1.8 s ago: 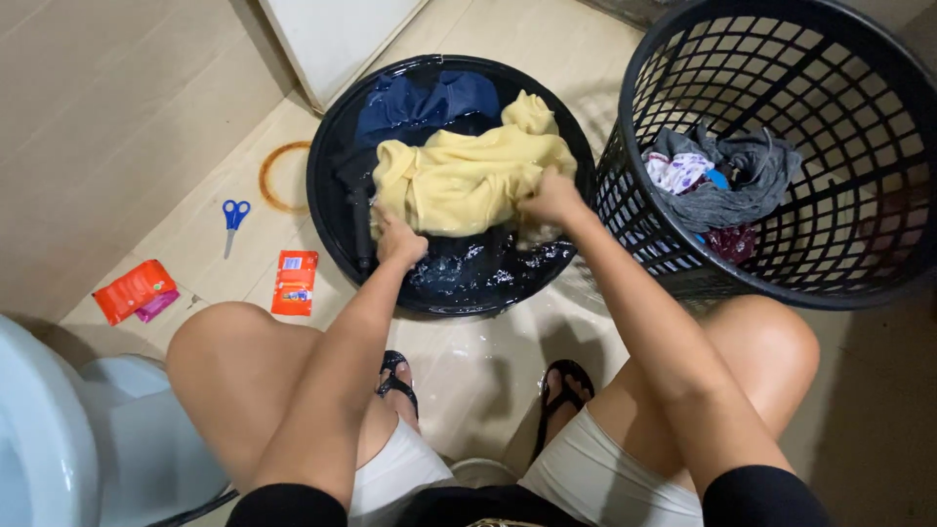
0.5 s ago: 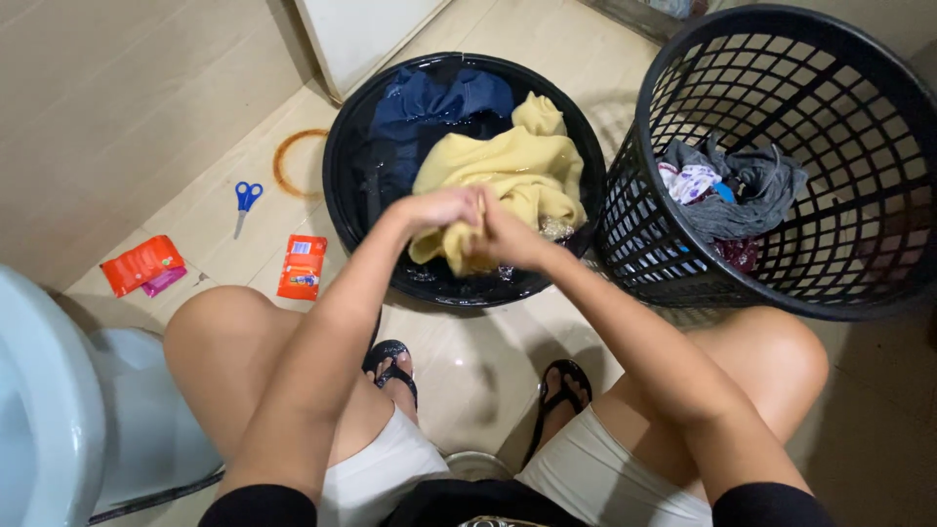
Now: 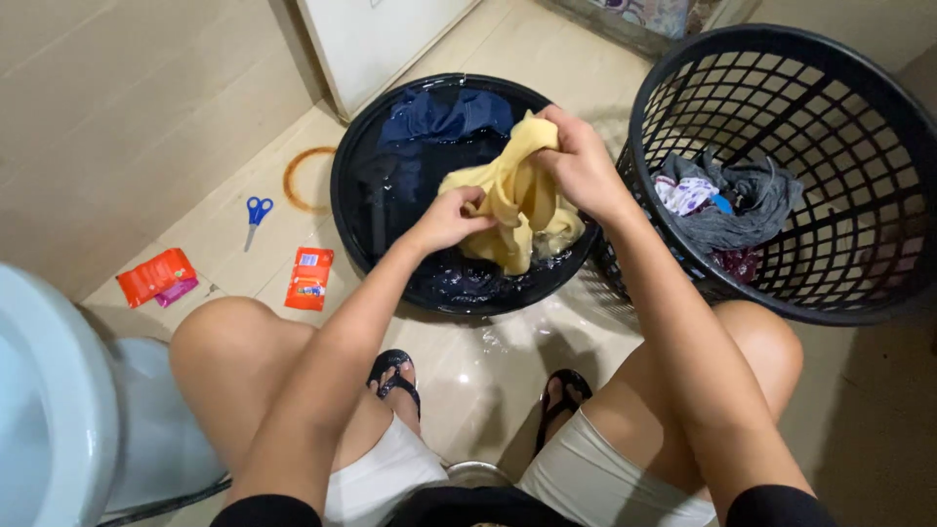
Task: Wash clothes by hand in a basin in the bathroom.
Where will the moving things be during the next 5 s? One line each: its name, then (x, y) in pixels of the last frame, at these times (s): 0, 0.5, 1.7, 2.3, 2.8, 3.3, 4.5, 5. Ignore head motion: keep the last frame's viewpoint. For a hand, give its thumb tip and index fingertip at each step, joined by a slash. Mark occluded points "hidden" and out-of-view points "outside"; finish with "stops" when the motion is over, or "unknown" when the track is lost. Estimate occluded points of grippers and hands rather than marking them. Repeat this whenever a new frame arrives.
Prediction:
pale yellow garment: (515, 198) (503, 206) (502, 207) (503, 226) (489, 148) (510, 145) (480, 248) (472, 177)
left hand: (496, 224)/(492, 213) (513, 224)/(504, 185) (466, 294)/(459, 268) (481, 233)/(465, 233) (472, 30)/(477, 66) (535, 34)/(532, 54) (508, 186)/(491, 185) (489, 248)/(462, 177)
right hand: (531, 161)/(521, 139) (517, 168)/(509, 128) (492, 271)/(497, 253) (490, 219)/(492, 214) (486, 52)/(497, 77) outside (478, 228)/(487, 185) (496, 81)/(503, 69)

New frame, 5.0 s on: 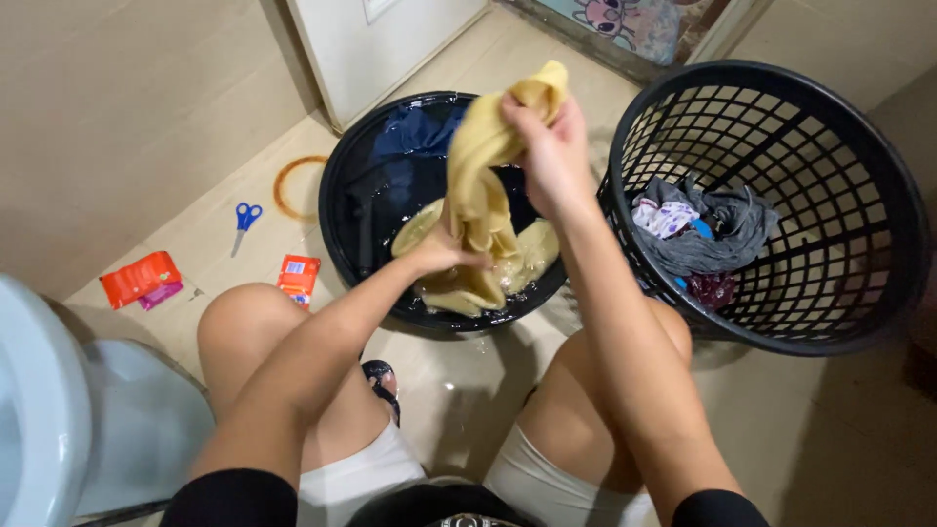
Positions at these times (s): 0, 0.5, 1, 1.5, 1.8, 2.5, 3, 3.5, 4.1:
pale yellow garment: (480, 198) (484, 184) (505, 187) (503, 225) (495, 234) (491, 284) (510, 191) (518, 148) (514, 185)
left hand: (493, 269)/(469, 195) (442, 176)/(443, 130) (517, 167)/(514, 133) (509, 139)/(510, 129) (502, 162)/(525, 172) (473, 158)/(475, 173) (507, 208)/(466, 166) (502, 167)/(463, 127) (509, 239)/(517, 208)
right hand: (510, 106)/(517, 94) (588, 144)/(587, 139) (474, 227)/(490, 179) (526, 232)/(495, 232) (507, 260)/(464, 236) (460, 227)/(476, 234) (516, 140)/(525, 136) (477, 143)/(498, 126) (513, 180)/(504, 149)

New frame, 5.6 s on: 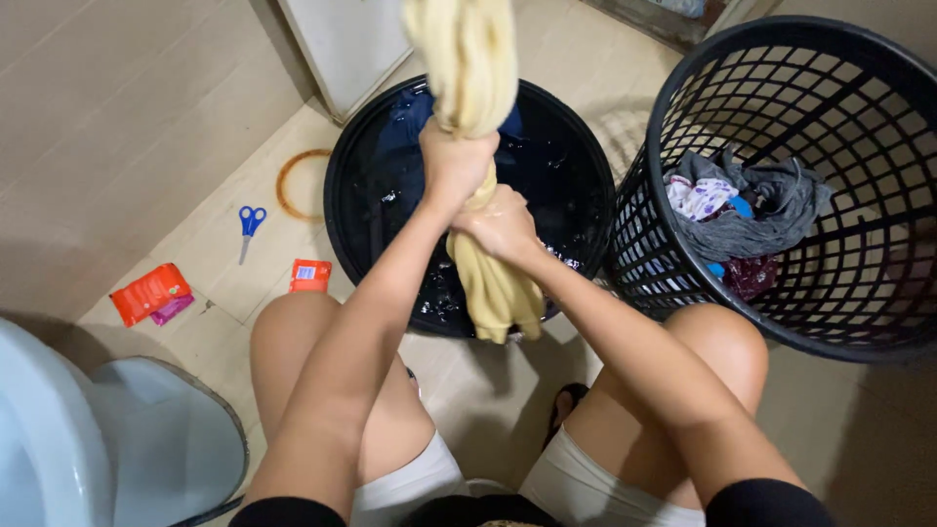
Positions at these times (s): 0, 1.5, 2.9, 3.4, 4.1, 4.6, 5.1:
pale yellow garment: (477, 168) (661, 127) (615, 162) (643, 127) (649, 150) (643, 149) (700, 150)
left hand: (491, 127)/(480, 107) (641, 227)/(658, 161) (590, 248)/(614, 226) (603, 184)/(616, 181) (611, 203)/(608, 177) (595, 196)/(586, 166) (652, 107)/(668, 84)
right hand: (449, 216)/(464, 213) (627, 113)/(623, 119) (615, 188)/(589, 145) (619, 177)/(535, 172) (525, 231)/(525, 234) (529, 227)/(533, 228) (679, 162)/(641, 152)

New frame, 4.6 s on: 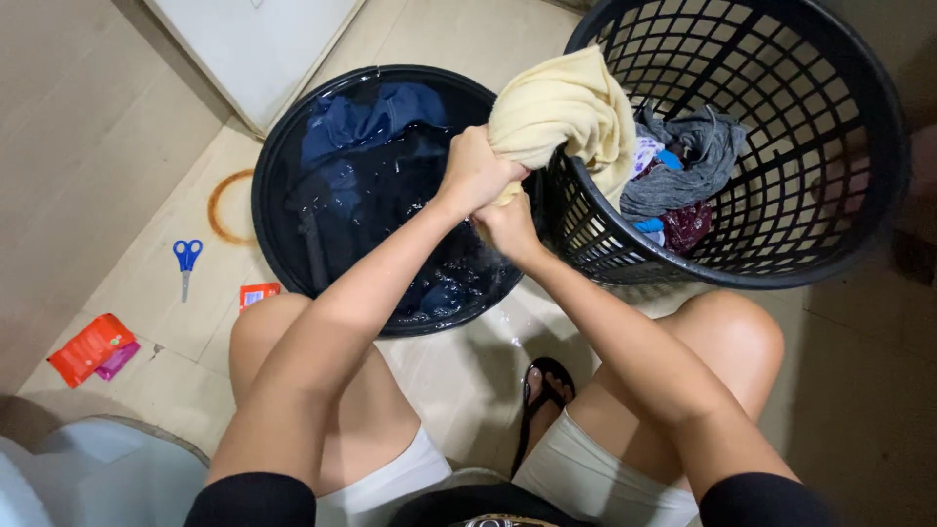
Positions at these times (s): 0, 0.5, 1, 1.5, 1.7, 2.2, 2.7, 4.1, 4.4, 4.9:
pale yellow garment: (564, 117) (609, 108) (651, 178) stops
dark navy garment with eyelets: hidden hidden hidden (441, 236) (428, 235) (435, 242) (415, 216) (429, 212) (439, 222) (434, 228)
left hand: (526, 167)/(515, 141) (560, 74)/(574, 52) (618, 102)/(625, 83) (422, 195)/(428, 190) (418, 268)/(414, 255) (424, 269)/(421, 267) (380, 189)/(392, 170) (419, 257)/(365, 212) (421, 238)/(406, 237) (420, 175)/(436, 212)
right hand: (472, 207)/(476, 208) (591, 121)/(559, 118) (753, 83)/(678, 74) (457, 157)/(451, 159) (442, 236)/(446, 203) (443, 292)/(432, 271) (427, 190)/(424, 177) (462, 245)/(469, 189) (468, 236)/(474, 177) (433, 232)/(447, 200)

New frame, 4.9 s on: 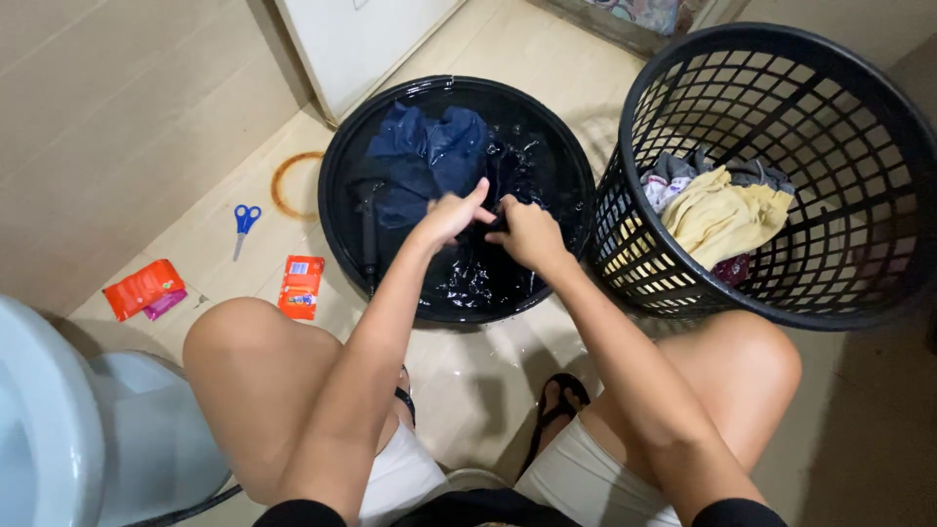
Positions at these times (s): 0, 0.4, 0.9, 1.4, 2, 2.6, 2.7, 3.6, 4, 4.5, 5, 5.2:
dark navy garment with eyelets: (490, 234) (506, 221) (524, 190) (489, 211) (481, 247) (481, 232) (481, 220) (497, 212) (507, 198) (498, 189) (513, 208) (510, 213)
left hand: (484, 181)/(491, 219) (472, 172)/(465, 168) (473, 202)/(432, 146) (437, 167)/(427, 151) (455, 263)/(432, 226) (440, 196)/(437, 191) (442, 175)/(439, 172) (516, 117)/(514, 106) (500, 234)/(450, 163) (515, 157)/(486, 137) (531, 222)/(536, 186) (529, 242)/(541, 225)
right hand: (489, 238)/(507, 209) (544, 191)/(540, 170) (594, 122)/(588, 99) (540, 179)/(569, 165) (493, 254)/(510, 221) (518, 190)/(525, 183) (521, 166)/(525, 158) (476, 182)/(527, 56) (497, 133)/(518, 124) (459, 129)/(489, 135) (543, 166)/(525, 141) (547, 184)/(522, 159)

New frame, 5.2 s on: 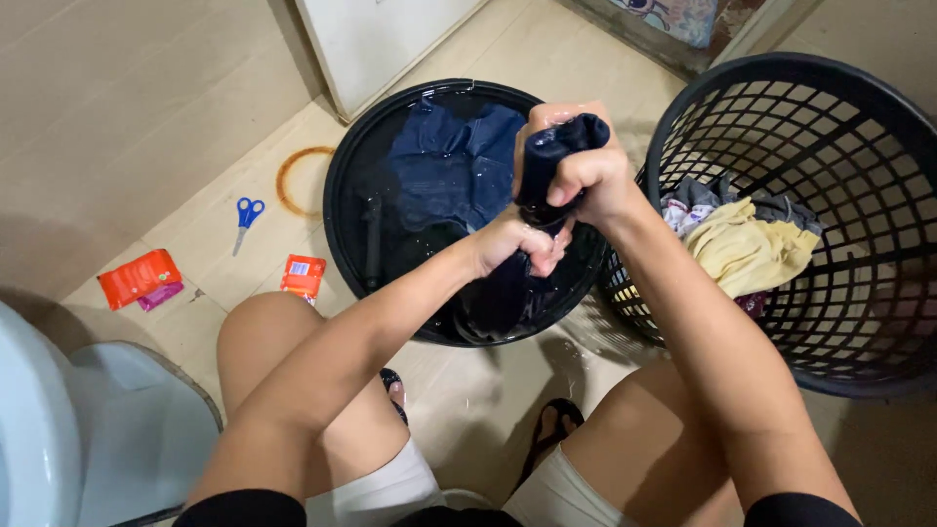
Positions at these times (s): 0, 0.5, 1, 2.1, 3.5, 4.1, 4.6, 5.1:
dark navy garment with eyelets: (530, 222) (494, 171) (473, 173) (637, 180) (689, 184) (631, 227) (643, 217) (640, 200)
left hand: (546, 253)/(558, 237) (503, 188)/(521, 173) (498, 128)/(489, 131) (599, 227)/(525, 170) (643, 207)/(655, 219) (657, 226)/(652, 234) (635, 220)/(620, 198) (645, 208)/(656, 156)
right hand: (569, 196)/(545, 171) (494, 195)/(438, 218) (459, 252)/(451, 232) (557, 102)/(575, 127) (755, 174)/(658, 121) (580, 282)/(571, 262) (546, 220)/(556, 220) (559, 179)/(566, 167)

